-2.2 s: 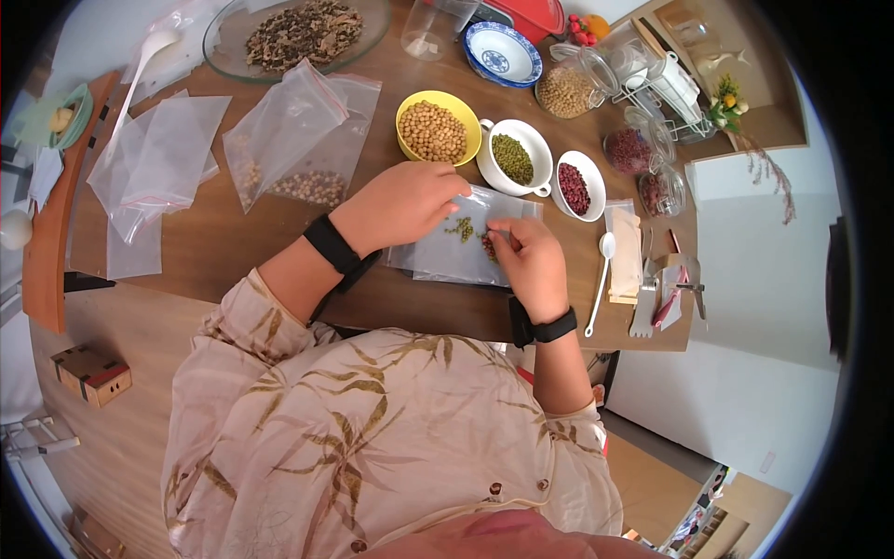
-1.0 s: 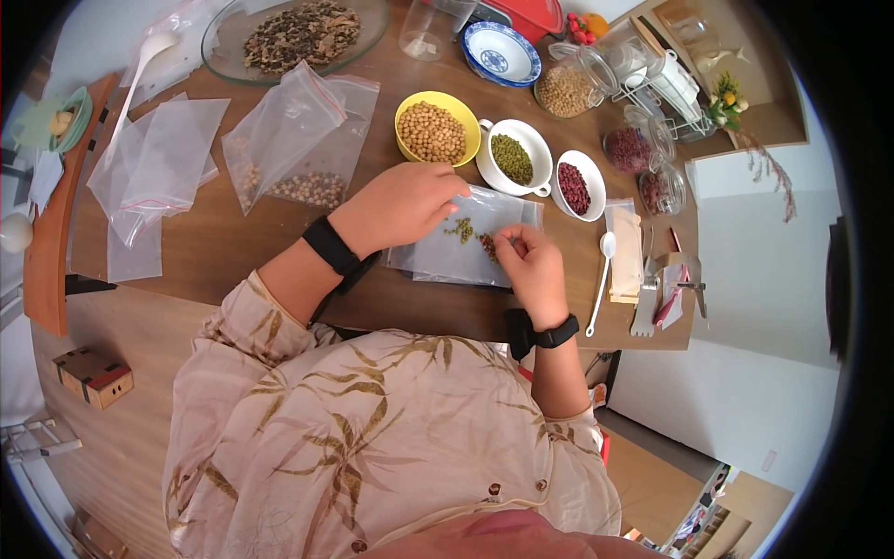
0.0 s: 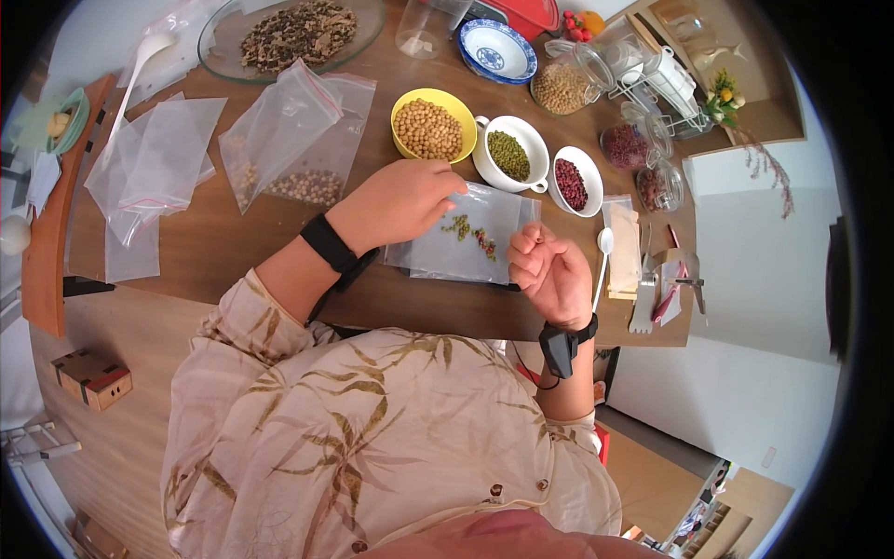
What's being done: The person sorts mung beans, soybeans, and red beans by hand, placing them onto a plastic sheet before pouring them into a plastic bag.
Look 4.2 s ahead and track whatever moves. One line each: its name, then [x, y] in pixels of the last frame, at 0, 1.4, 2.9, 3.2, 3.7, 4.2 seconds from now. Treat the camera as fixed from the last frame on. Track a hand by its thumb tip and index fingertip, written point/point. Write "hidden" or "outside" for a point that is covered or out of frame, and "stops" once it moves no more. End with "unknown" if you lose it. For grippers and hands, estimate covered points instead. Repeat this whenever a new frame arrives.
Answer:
right hand: [548, 235]/[536, 236] [519, 227]/[499, 230] [500, 242]/[499, 240] [507, 240]/[500, 240] [500, 238]/[500, 236] [626, 192]/[606, 171]

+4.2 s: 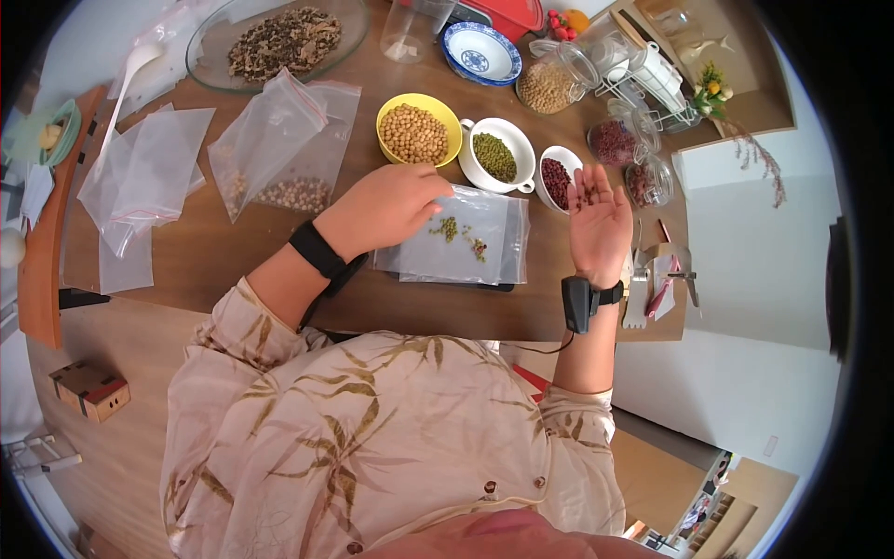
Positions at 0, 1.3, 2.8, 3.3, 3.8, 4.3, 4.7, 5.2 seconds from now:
right hand: [613, 188]/[593, 168] [498, 251]/[495, 244] [475, 254]/[482, 248] [534, 238]/[519, 235] [471, 250]/[480, 246] [478, 245]/[480, 250] [595, 191]/[570, 166] [561, 240]/[560, 227]

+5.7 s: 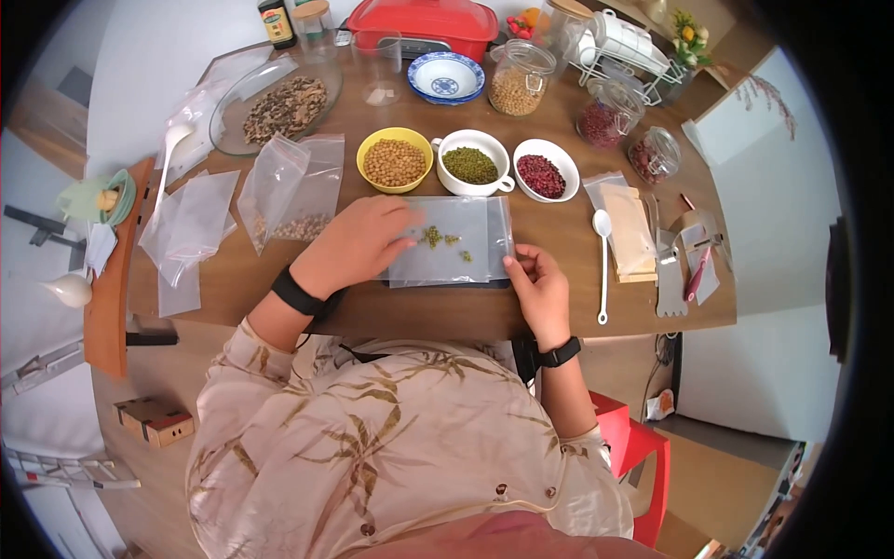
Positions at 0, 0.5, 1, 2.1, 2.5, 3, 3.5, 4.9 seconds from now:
flat clear plastic sheet: [440, 242] [440, 242] [440, 242] [429, 241] [433, 238] [478, 191] [490, 166] [444, 251]
left hand: [407, 243]/[418, 223] [368, 287]/[382, 268] [349, 252]/[350, 233] [379, 254]/[365, 236] [382, 249]/[367, 226] [434, 184]/[423, 161] [456, 158]/[447, 149] [308, 233]/[286, 210]
right hand: [505, 260]/[514, 250] [486, 287]/[497, 265] [486, 280]/[499, 267] [492, 270]/[502, 271] [497, 267]/[504, 271] [539, 222]/[544, 224] [540, 177]/[547, 179] [549, 264]/[546, 262]

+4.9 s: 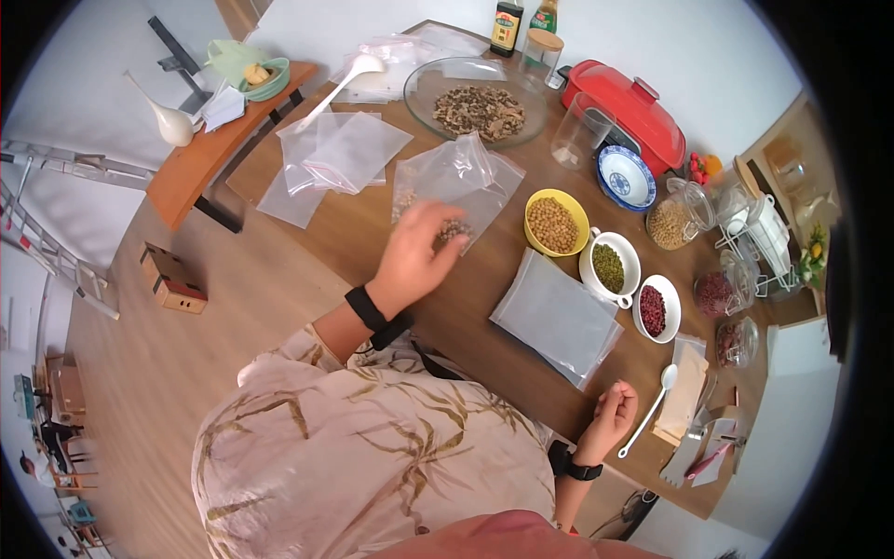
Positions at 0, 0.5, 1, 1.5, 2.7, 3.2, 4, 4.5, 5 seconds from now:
clear zip bag of mixed beans: [444, 176] [437, 157] [580, 298] [615, 339] [615, 335] [611, 329] stops
left hand: [462, 240]/[458, 209] [407, 179]/[410, 171] [543, 329]/[573, 319] [564, 337]/[603, 284] [619, 275]/[620, 277] [597, 267]/[612, 269] [587, 270]/[593, 282] [586, 265]/[598, 282] [579, 260]/[595, 280]
right hand: [618, 386]/[615, 383] [610, 387]/[610, 383] [588, 403]/[590, 356] [615, 385]/[612, 378] [603, 376]/[615, 364] [620, 371]/[623, 368] [629, 371]/[635, 367] [632, 370]/[641, 365] [639, 368]/[651, 362]

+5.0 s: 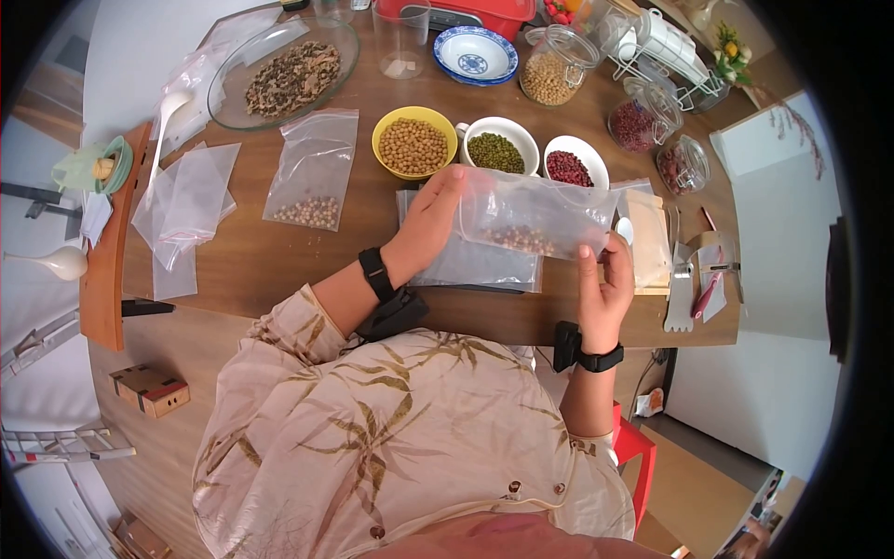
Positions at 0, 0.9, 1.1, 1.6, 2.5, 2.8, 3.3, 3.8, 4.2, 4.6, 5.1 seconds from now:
clear zip bag of mixed beans: [534, 217] [536, 210] [536, 209] [536, 207] [535, 205] [533, 204] [532, 204] [528, 199] [528, 198] [524, 197] [520, 186]
left hand: [452, 170]/[484, 179] [452, 170]/[483, 183] [452, 168]/[486, 181] [452, 168]/[484, 182] [452, 173]/[480, 181] [447, 170]/[475, 175] [447, 169]/[473, 174] [452, 171]/[469, 170] [448, 167]/[466, 169] [444, 169]/[461, 167] [440, 162]/[460, 162]
right hand: [580, 249]/[591, 236] [587, 240]/[597, 226] [587, 238]/[598, 223] [587, 235]/[601, 218] [591, 227]/[605, 208] [589, 228]/[603, 206] [588, 229]/[601, 207] [589, 233]/[602, 204] [592, 278]/[599, 263] [563, 335]/[572, 314] [555, 312]/[560, 309]

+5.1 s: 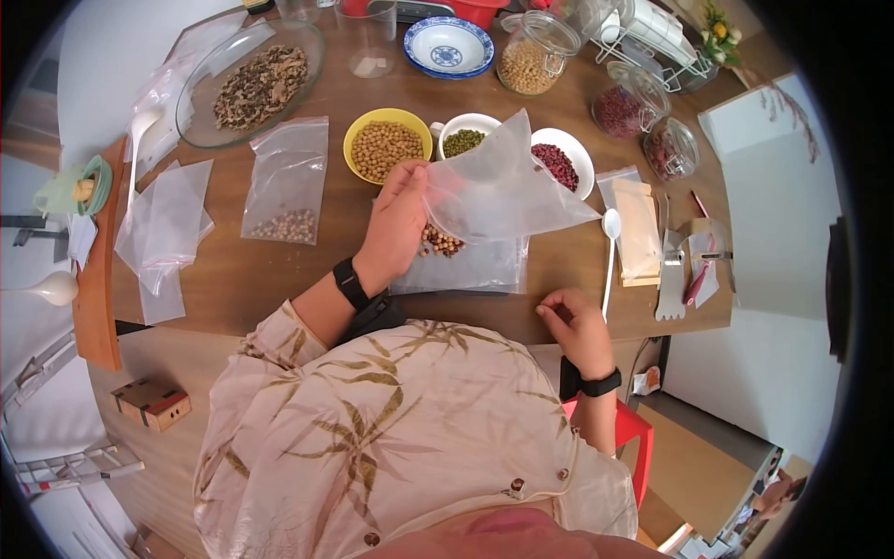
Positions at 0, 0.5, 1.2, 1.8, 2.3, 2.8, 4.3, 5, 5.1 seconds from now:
clear zip bag of mixed beans: [500, 187] [498, 179] [479, 134] [219, 138] [174, 212] stops
left hand: [414, 169]/[435, 166] [412, 167]/[433, 163] [400, 155]/[427, 148] [175, 210]/[187, 196] [208, 257]/[188, 239] [415, 339]/[427, 334] [464, 179]/[478, 162] [351, 154]/[356, 144] [357, 157]/[363, 149]
right hand: [541, 311]/[547, 307] [537, 304]/[543, 303] [536, 303]/[544, 303] [537, 299]/[545, 302] [530, 322]/[532, 320] [504, 380]/[501, 383] [527, 323]/[532, 318] [448, 215]/[442, 190] [430, 180]/[423, 155]

